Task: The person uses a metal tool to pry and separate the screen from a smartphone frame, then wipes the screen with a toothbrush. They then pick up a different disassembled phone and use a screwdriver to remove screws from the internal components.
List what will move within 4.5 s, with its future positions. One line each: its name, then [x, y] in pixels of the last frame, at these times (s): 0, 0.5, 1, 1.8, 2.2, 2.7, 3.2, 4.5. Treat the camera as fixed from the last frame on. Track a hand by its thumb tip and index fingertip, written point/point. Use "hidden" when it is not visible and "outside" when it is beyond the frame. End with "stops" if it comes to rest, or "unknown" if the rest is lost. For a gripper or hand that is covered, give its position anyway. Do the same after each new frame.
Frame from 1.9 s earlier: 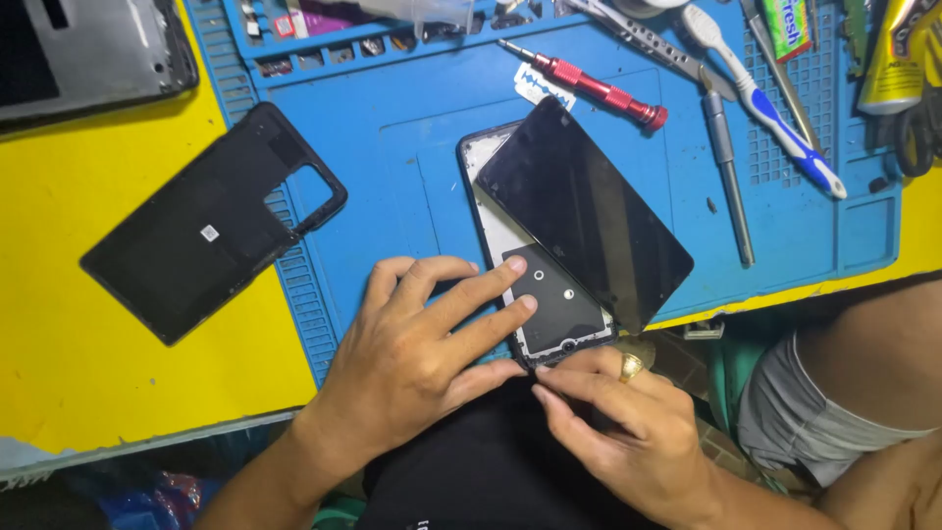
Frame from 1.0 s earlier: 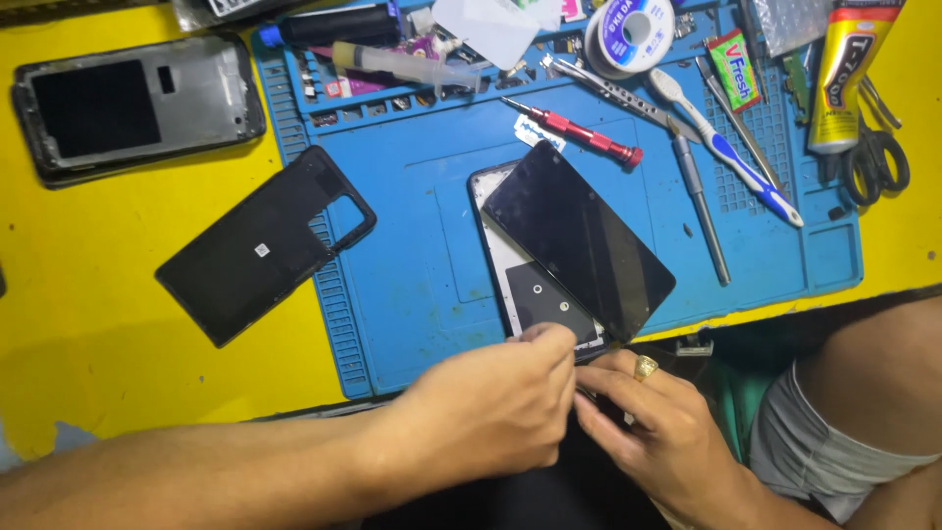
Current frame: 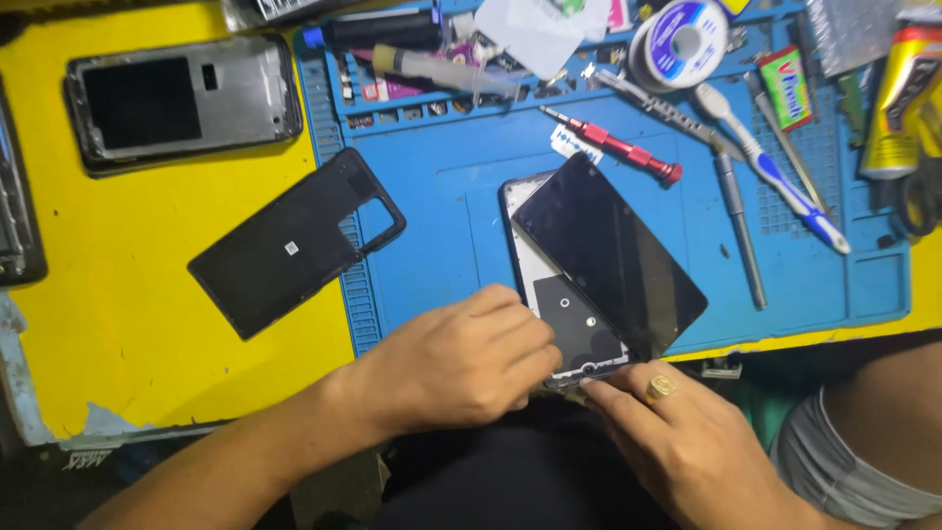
silver craft knife: [638, 400] [642, 370] [654, 377] [661, 377] [641, 365] [633, 380] [628, 369] [631, 363]
left hand: [555, 361]/[525, 371] [508, 359]/[509, 362] [554, 413]/[545, 397] [578, 385]/[558, 383] [541, 359]/[534, 334] [545, 356]/[540, 329] stops
right hand: [603, 410]/[588, 380] [585, 380]/[574, 353] [598, 386]/[585, 361] [606, 393]/[599, 372] [579, 375]/[575, 354] [579, 382]/[574, 359] [575, 376]/[565, 357] [569, 373]/[562, 355]

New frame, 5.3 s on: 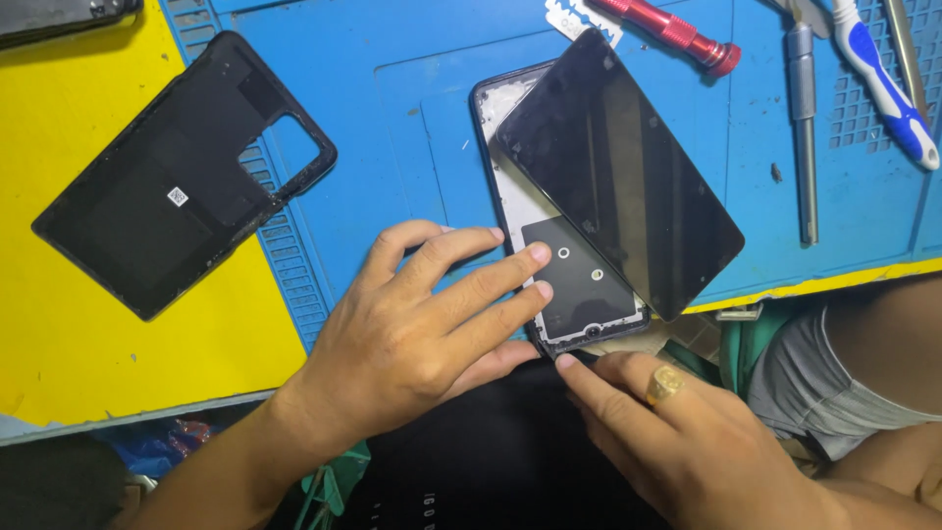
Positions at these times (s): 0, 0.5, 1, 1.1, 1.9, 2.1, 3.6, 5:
silver craft knife: hidden hidden hidden hidden [629, 420] [636, 417] [642, 353] [640, 321]
left hand: [544, 338]/[539, 291] [545, 335]/[540, 293] [544, 339]/[542, 289] [545, 338]/[541, 291] [541, 331]/[547, 321] [571, 381]/[536, 373] [541, 347]/[540, 288] [541, 345]/[537, 273]
right hand: [595, 411]/[569, 360] [556, 384]/[557, 351] [558, 398]/[562, 364] [555, 393]/[559, 366] [582, 400]/[590, 371] [592, 390]/[601, 357] [578, 351]/[571, 333] [565, 333]/[563, 315]

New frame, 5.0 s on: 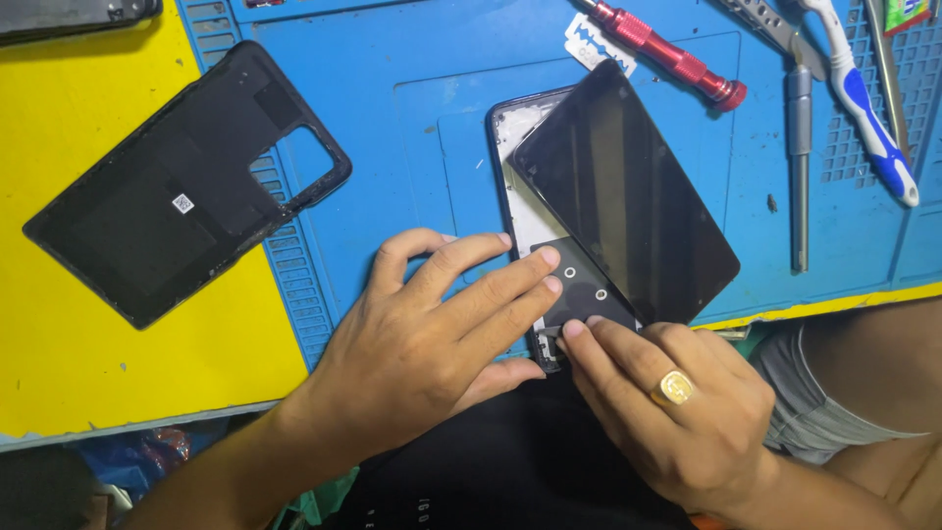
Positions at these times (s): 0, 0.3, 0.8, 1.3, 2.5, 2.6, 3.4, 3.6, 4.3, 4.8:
silver craft knife: [648, 337] [648, 334] [651, 329] [654, 325] [667, 327] [667, 328] [679, 331] [679, 331] [661, 328] [650, 308]
opened phone body with white and black interior: [565, 233] [565, 235] [565, 237] [573, 236] [580, 239] [580, 239] [588, 240] [586, 242] [577, 241] [573, 234]
left hand: [547, 357]/[550, 287] [545, 362]/[550, 292] [545, 364]/[545, 291] [560, 376]/[507, 300] [568, 384]/[531, 283] [567, 382]/[531, 284] [565, 375]/[533, 283] [564, 376]/[532, 286] [553, 371]/[519, 283] [568, 373]/[560, 335]
right hand: [573, 347]/[573, 329] [571, 345]/[573, 324] [573, 321]/[567, 302] [576, 321]/[576, 302] [591, 339]/[581, 299] [594, 338]/[581, 299] [595, 336]/[589, 301] [596, 335]/[590, 299] [589, 324]/[581, 298] [590, 309]/[576, 273]

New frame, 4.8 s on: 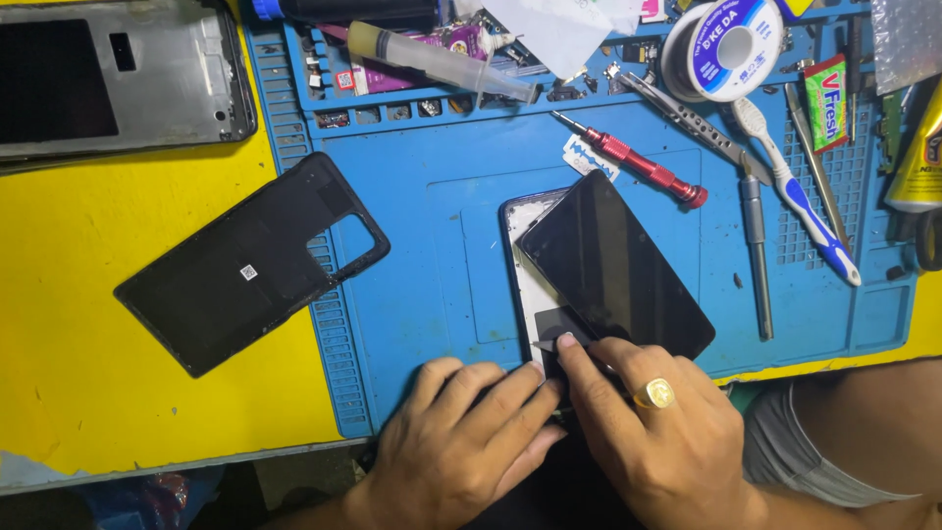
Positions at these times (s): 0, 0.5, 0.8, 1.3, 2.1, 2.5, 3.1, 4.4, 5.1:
silver craft knife: [627, 368] [628, 369] [633, 371] [633, 373] [635, 375] [636, 375] [634, 372] [629, 426] [609, 469]
left hand: [561, 423]/[554, 389] [560, 421]/[557, 389] [559, 420]/[558, 390] [561, 419]/[560, 390] [562, 417]/[562, 391] [564, 418]/[563, 390] [563, 417]/[561, 387] [542, 402]/[532, 366] [475, 379]/[462, 384]
right hand: [579, 368]/[567, 337] [571, 364]/[565, 339] [574, 366]/[568, 341] [576, 369]/[568, 341] [573, 371]/[567, 345] [571, 371]/[569, 345] [576, 364]/[570, 343] [577, 412]/[561, 387] [597, 496]/[589, 464]

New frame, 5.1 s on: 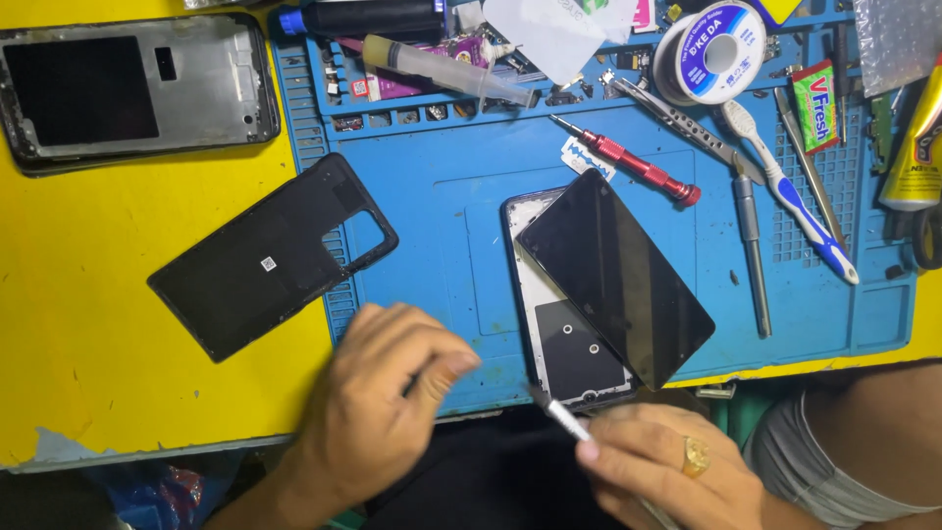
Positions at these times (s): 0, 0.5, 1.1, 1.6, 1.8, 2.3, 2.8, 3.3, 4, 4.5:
silver craft knife: [601, 453] [590, 399] [585, 388] [587, 391] [585, 390] [586, 394] [584, 396] [580, 394] [570, 367] [572, 374]
left hand: [474, 363]/[463, 371] [540, 368]/[530, 334] [538, 364]/[526, 333] [540, 362]/[526, 326] [540, 364]/[527, 326] [541, 363]/[530, 326] [543, 361]/[530, 327] [541, 364]/[530, 328] stops
right hand: [589, 479]/[581, 449] [563, 393]/[568, 366] [567, 392]/[573, 366] [565, 387]/[577, 372] [566, 389]/[574, 369] [567, 391]/[570, 369] [563, 390]/[570, 375] [559, 385]/[571, 374] [550, 348]/[565, 351] [550, 354]/[568, 361]

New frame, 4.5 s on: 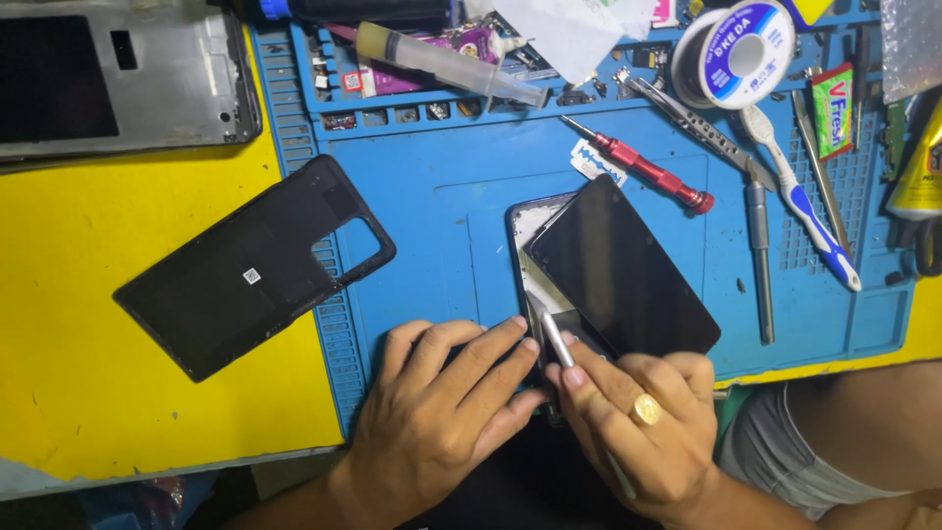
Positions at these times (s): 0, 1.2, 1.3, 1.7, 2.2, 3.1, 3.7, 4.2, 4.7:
silver craft knife: [580, 393] [581, 391] [585, 401] [584, 386] [589, 397] [584, 373] [700, 416] [705, 302] [701, 307]
opened phone body with white and black interior: [571, 309] [574, 311] [573, 312] [575, 312] [574, 311] [573, 312] [578, 314] [583, 316] [590, 323]
left hand: [541, 385]/[533, 349] [543, 389]/[537, 357] [541, 390]/[536, 358] [542, 389]/[537, 357] [544, 388]/[536, 358] [540, 387]/[536, 365] [554, 396]/[540, 359] [577, 424]/[563, 434] [588, 438]/[572, 452]
right hand: [556, 370]/[576, 380] [561, 369]/[575, 374] [559, 379]/[577, 384] [558, 366]/[570, 365] [564, 380]/[580, 380] [555, 351]/[567, 351] [630, 394]/[634, 376] [602, 346]/[659, 301] [595, 353]/[653, 304]

